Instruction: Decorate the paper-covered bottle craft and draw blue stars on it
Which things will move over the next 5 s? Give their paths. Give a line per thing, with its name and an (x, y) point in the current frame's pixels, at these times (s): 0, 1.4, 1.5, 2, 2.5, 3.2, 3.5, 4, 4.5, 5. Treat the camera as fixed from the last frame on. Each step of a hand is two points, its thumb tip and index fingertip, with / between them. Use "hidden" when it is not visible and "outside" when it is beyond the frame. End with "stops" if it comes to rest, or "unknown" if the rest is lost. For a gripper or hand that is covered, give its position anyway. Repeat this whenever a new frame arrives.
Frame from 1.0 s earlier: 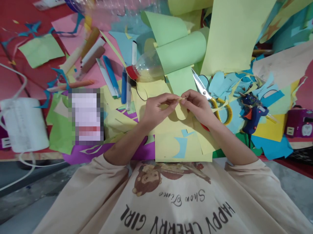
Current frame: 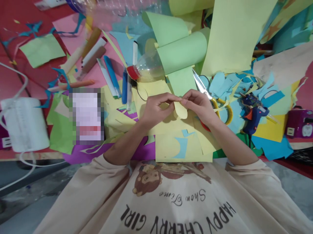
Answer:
small yellow oval paper cutout: (180, 109) (180, 99) stops
left hand: (179, 103)/(180, 104) (180, 98)/(177, 100) (181, 100)/(177, 98) (180, 101)/(178, 101) (179, 101)/(178, 102) (178, 101)/(176, 101) (179, 103)/(178, 102) (177, 101)/(177, 102) (180, 103)/(179, 104) (179, 101)/(176, 101)

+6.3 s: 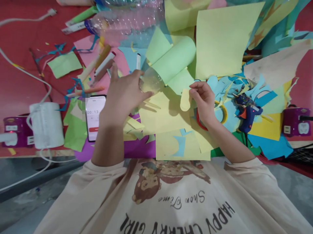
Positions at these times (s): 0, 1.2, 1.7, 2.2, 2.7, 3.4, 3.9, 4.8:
small yellow oval paper cutout: (185, 99) (180, 136) (169, 139) (191, 119) (187, 122) stops
green paper-covered bottle airplane with red cap: (170, 64) (178, 97) (174, 97) (168, 100) (169, 101) (169, 102) (169, 101) (171, 107)
blue hot glue gun: (248, 110) (248, 110) (248, 110) (248, 110) (248, 110) (261, 108) (282, 104) (211, 76)
left hand: (153, 91)/(147, 77) (179, 86)/(176, 64) (176, 84)/(174, 66) (167, 86)/(162, 70) (167, 88)/(165, 70) (169, 107)/(177, 102) (170, 106)/(178, 103) (170, 113)/(180, 109)
right hand: (190, 88)/(190, 89) (184, 125)/(178, 130) (173, 133)/(164, 139) (197, 114)/(193, 115) (252, 117)/(252, 126) (256, 122)/(258, 120) (272, 114)/(278, 119) (203, 91)/(206, 91)

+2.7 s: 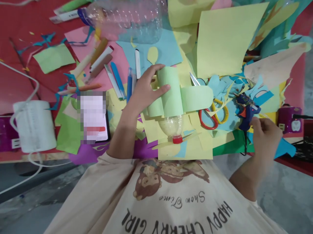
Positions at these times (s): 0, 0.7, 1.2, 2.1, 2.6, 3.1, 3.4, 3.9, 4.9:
green paper-covered bottle airplane with red cap: (172, 100) (173, 101) (172, 100) (175, 105) stops
blue hot glue gun: (248, 110) (260, 107) (281, 103) (217, 75) (209, 74) (208, 74) (214, 76) (214, 77) (216, 80)
left hand: (170, 86)/(167, 67) (172, 106)/(180, 101) (173, 105)/(181, 101) (173, 112)/(184, 108) (172, 112)/(183, 108) stops
right hand: (252, 116)/(251, 124) (255, 120)/(256, 118) (270, 113)/(275, 118) (208, 90)/(210, 90) (198, 87)/(205, 93) (200, 88)/(207, 94) (203, 88)/(211, 95) (203, 90)/(206, 97) (205, 92)/(212, 99)

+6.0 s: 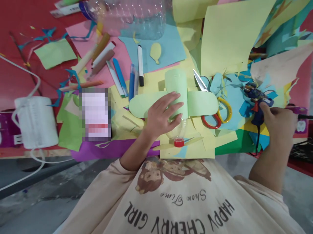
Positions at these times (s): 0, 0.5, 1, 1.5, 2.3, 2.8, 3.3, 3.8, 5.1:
small yellow oval paper cutout: (197, 123) (197, 123) (199, 124) (214, 91) (201, 58) (191, 65) (188, 68) (186, 69) (184, 73)
left hand: (180, 114)/(183, 105) (180, 113)/(183, 105) (180, 113)/(184, 105) (180, 113)/(188, 107) (182, 105)/(185, 102) (183, 107)/(185, 102) (182, 108)/(185, 102) (182, 108)/(185, 103) (182, 104)/(185, 101)
right hand: (263, 108)/(268, 117) (198, 131)/(193, 121) (203, 130)/(196, 129) (215, 83)/(212, 80) (190, 57)/(198, 56) (182, 67)/(185, 60) (174, 66)/(178, 64) (173, 71)/(171, 66) (193, 67)/(188, 70)

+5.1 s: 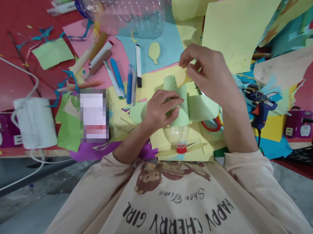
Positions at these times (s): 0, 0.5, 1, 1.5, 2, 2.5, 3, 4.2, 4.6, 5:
small yellow oval paper cutout: (181, 76) (180, 76) (178, 77) (175, 78) (174, 80) (174, 81) (176, 79) (174, 76) (170, 75) (173, 79)
left hand: (180, 107)/(184, 103) (179, 107)/(183, 103) (179, 107)/(183, 104) (176, 108)/(179, 84) (162, 86)/(165, 84) (165, 85)/(165, 85) (172, 96)/(173, 82) (174, 105)/(178, 84) (166, 99)/(170, 79) (159, 91)/(164, 86)
right hand: (192, 70)/(186, 73) (186, 79)/(186, 72) (178, 78)/(184, 76) (175, 77)/(184, 78) (184, 77)/(183, 77) (180, 78)/(183, 80) (183, 80)/(183, 80) (174, 72)/(178, 66) (169, 74)/(177, 70) (187, 79)/(187, 70)

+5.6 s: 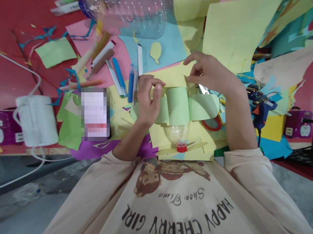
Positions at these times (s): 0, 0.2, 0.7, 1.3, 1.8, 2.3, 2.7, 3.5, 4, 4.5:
small yellow oval paper cutout: (174, 78) (174, 78) (174, 79) (172, 78) (171, 77) (172, 77) (176, 82) (177, 82) (153, 59) (147, 58)
green paper-covered bottle airplane with red cap: (178, 107) (178, 108) (178, 107) (178, 108) (178, 107) (178, 107) (179, 107) (181, 109) (181, 71) (178, 69)
left hand: (159, 84)/(165, 88) (160, 84)/(165, 89) (160, 86)/(164, 90) (169, 95)/(174, 85) (174, 101)/(179, 87) (174, 105)/(167, 82) (180, 108)/(173, 79) (171, 94)/(168, 72) (153, 81)/(143, 63) (169, 98)/(174, 85)
right hand: (186, 81)/(184, 70) (186, 80)/(183, 69) (189, 85)/(179, 82) (181, 96)/(175, 82) (179, 96)/(172, 82) (179, 96)/(172, 84) (178, 97)/(174, 87) (176, 136)/(190, 129) (203, 87)/(205, 76) (182, 134)/(178, 127)

